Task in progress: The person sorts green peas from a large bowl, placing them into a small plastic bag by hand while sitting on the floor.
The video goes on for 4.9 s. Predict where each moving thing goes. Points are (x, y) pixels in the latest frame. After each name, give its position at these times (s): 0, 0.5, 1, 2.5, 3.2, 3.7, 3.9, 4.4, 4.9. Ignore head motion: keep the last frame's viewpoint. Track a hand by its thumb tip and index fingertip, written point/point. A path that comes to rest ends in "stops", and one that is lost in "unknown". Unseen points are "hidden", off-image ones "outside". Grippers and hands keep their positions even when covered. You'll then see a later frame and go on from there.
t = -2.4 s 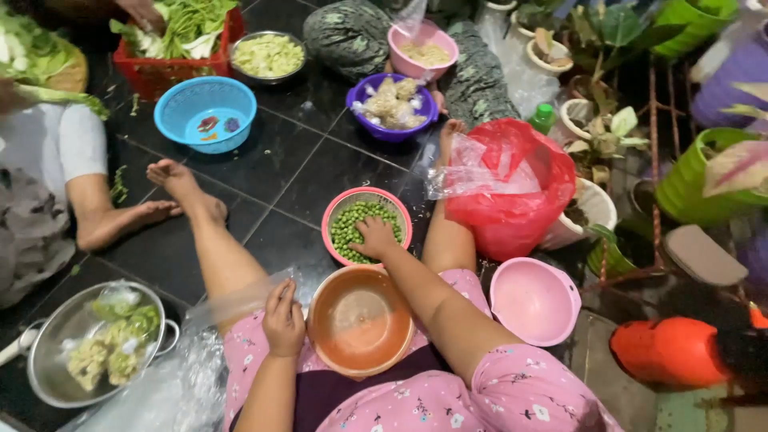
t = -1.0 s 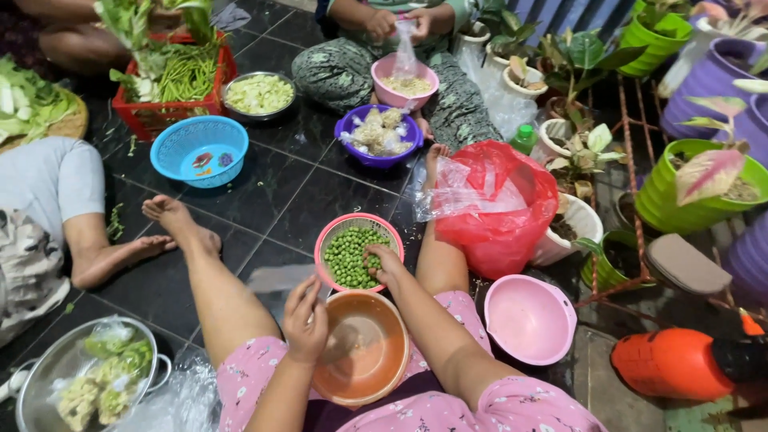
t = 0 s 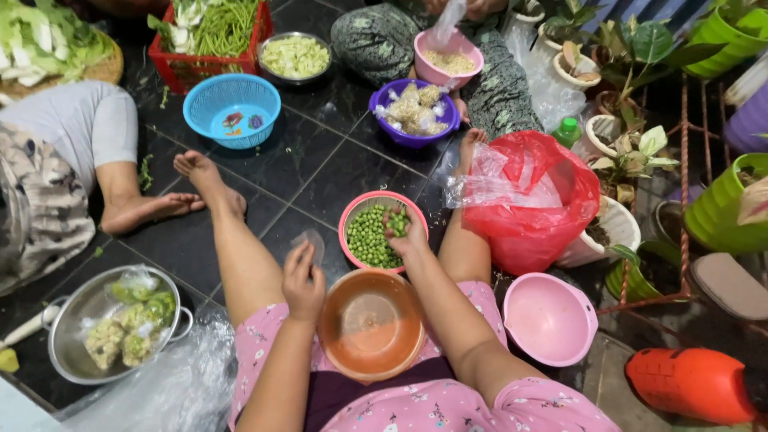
small clear plastic bag: (308, 246) (331, 233) (353, 253) (384, 275) (376, 278) (373, 292) stops
handful of green peas: (397, 223) (359, 218) (375, 222) (400, 269) (388, 276) hidden hidden hidden hidden
left hand: (312, 264)/(313, 245) (336, 252)/(334, 229) (359, 260)/(351, 232) (385, 291)/(375, 259) (376, 289)/(368, 259) (365, 297)/(363, 265) (359, 300)/(358, 265) (364, 303)/(364, 269) (367, 304)/(367, 271)
right hand: (409, 204)/(397, 207) (377, 199)/(359, 199) (400, 204)/(382, 202) (399, 261)/(391, 258) (384, 271)/(375, 270) (389, 215)/(390, 208) (390, 209)/(390, 206) (360, 240)/(370, 223) (368, 248)/(374, 237)

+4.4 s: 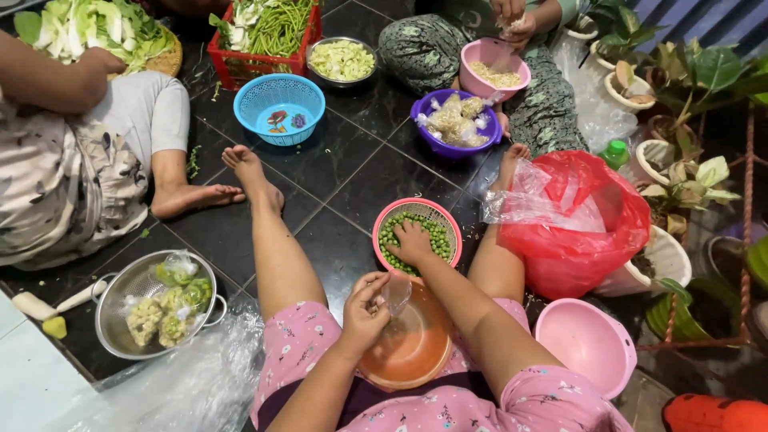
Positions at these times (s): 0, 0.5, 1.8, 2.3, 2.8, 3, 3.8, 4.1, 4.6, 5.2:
small clear plastic bag: (395, 294) (396, 297) (402, 303) (407, 312) (400, 315) (400, 311) (407, 308) (401, 306) stops
handful of green peas: hidden hidden (431, 255) (422, 284) (417, 288) (417, 288) hidden hidden hidden hidden
left hand: (385, 307)/(388, 273) (387, 308)/(390, 276) (396, 307)/(399, 285) (402, 317)/(403, 296) (398, 319)/(402, 293) (399, 318)/(399, 293) (396, 317)/(399, 289) (392, 315)/(395, 288) stops
right hand: (385, 247)/(396, 231) (392, 256)/(399, 246) (434, 229)/(426, 233) (402, 284)/(401, 284) (401, 284)/(400, 283) (405, 288)/(403, 283) (414, 234)/(414, 231) (409, 248)/(422, 231) (400, 263)/(418, 245) (409, 256)/(414, 252)

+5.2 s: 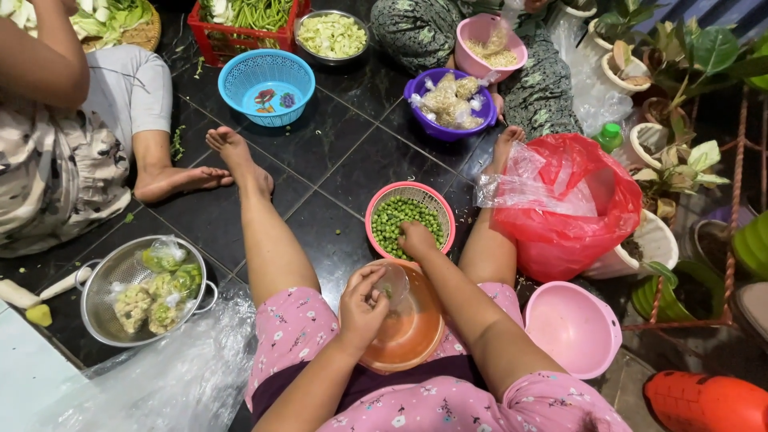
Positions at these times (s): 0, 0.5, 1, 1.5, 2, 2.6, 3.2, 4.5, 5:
small clear plastic bag: (391, 286) (395, 284) (394, 287) (390, 286) (388, 284) (390, 288) (375, 290) (379, 298) (397, 304)
handful of green peas: hidden (421, 226) (425, 227) (433, 223) (411, 246) (401, 266) hidden hidden hidden
left hand: (383, 295)/(385, 268) (384, 297)/(388, 270) (384, 297)/(387, 269) (379, 297)/(381, 270) (380, 294)/(377, 266) (382, 296)/(378, 269) (372, 297)/(368, 268) (268, 209)/(267, 210) (398, 310)/(398, 304)
right hand: (399, 239)/(403, 234) (419, 209)/(419, 212) (428, 210)/(421, 211) (442, 205)/(432, 207) (419, 222)/(404, 226) (405, 253)/(393, 259) (384, 294)/(382, 289) (399, 302)/(390, 298) (402, 308)/(403, 306)

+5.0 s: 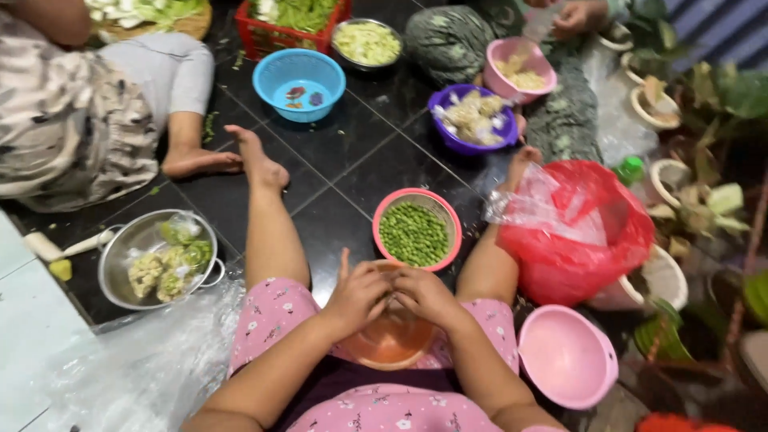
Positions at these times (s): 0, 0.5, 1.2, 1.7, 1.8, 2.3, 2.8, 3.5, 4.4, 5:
small clear plastic bag: (389, 292) (380, 299) (387, 303) (380, 300) (375, 309) (381, 340) (399, 301) (399, 309) (383, 318) (379, 320)
left hand: (389, 297)/(390, 291) (380, 321)/(377, 299) (380, 316)/(374, 317) (391, 329)/(376, 278) (401, 332)/(390, 293) (390, 323)/(392, 312) (392, 322)/(388, 328) (384, 331)/(383, 336) (382, 327)/(378, 319) (375, 330)/(372, 324)
right hand: (394, 297)/(395, 295) (397, 301)/(397, 298) (376, 322)/(381, 267) (371, 300)/(368, 300) (365, 317)/(368, 320) (386, 304)/(378, 319) (372, 336)/(368, 321) (397, 254)/(398, 246) (410, 323)/(405, 313) (399, 316)/(395, 312)

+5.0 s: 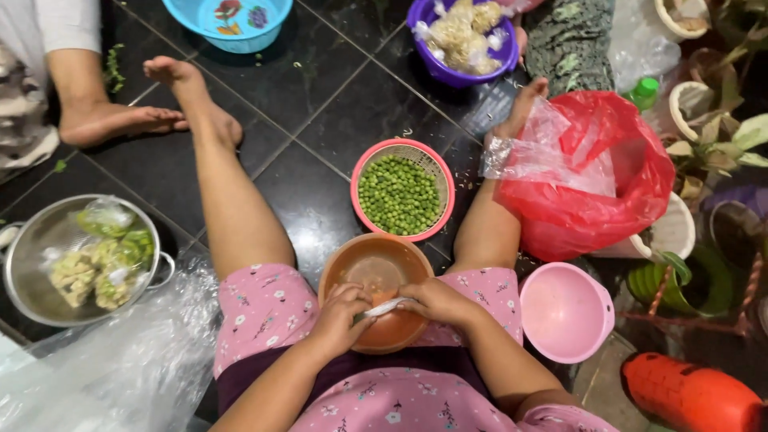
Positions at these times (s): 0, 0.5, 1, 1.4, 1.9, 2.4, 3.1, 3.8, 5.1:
small clear plastic bag: (379, 310) (376, 306) (379, 307) (430, 344) (374, 283) (379, 288) (396, 306) (392, 302) (396, 282)
left hand: (375, 319)/(371, 314) (369, 317)/(371, 307) (369, 319)/(372, 311) (424, 324)/(420, 319) (373, 259)/(369, 257) (379, 273)/(376, 270) (392, 287)/(395, 290) (400, 287)/(400, 280) (412, 322)/(401, 282)
right hand: (402, 307)/(395, 300) (405, 306)/(406, 305) (409, 298)/(412, 294) (388, 305)/(381, 301) (362, 304)/(359, 303) (391, 267)/(382, 262) (389, 276)/(390, 268) (386, 274)/(387, 264) (397, 265)/(398, 260)

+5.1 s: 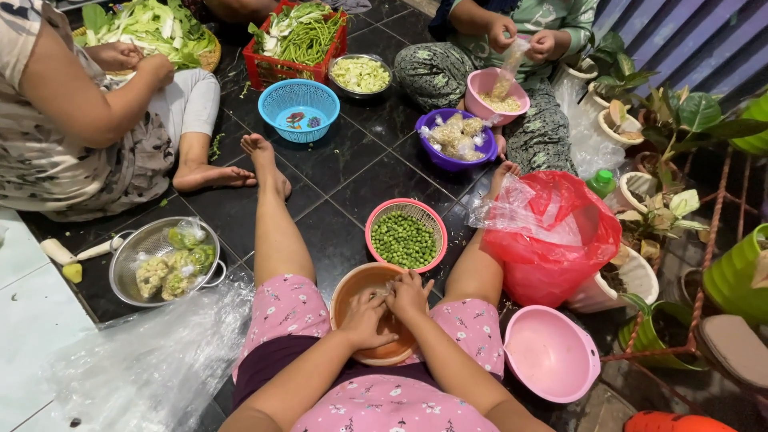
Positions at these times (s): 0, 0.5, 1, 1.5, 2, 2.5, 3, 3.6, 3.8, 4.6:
left hand: (396, 339)/(390, 305) (399, 333)/(388, 303) (397, 332)/(392, 298) (393, 322)/(388, 291) (391, 319)/(388, 290) (390, 316)/(387, 288) (388, 312)/(385, 286) (351, 279)/(330, 262) (312, 270)/(264, 252) (312, 230)/(298, 207)
right hand: (390, 294)/(391, 291) (389, 290)/(393, 290) (391, 288)/(389, 290) (382, 298)/(376, 282) (375, 304)/(372, 292) (373, 307)/(373, 287) (372, 307)/(374, 289) (378, 300)/(385, 273) (383, 295)/(389, 271) (395, 292)/(392, 282)

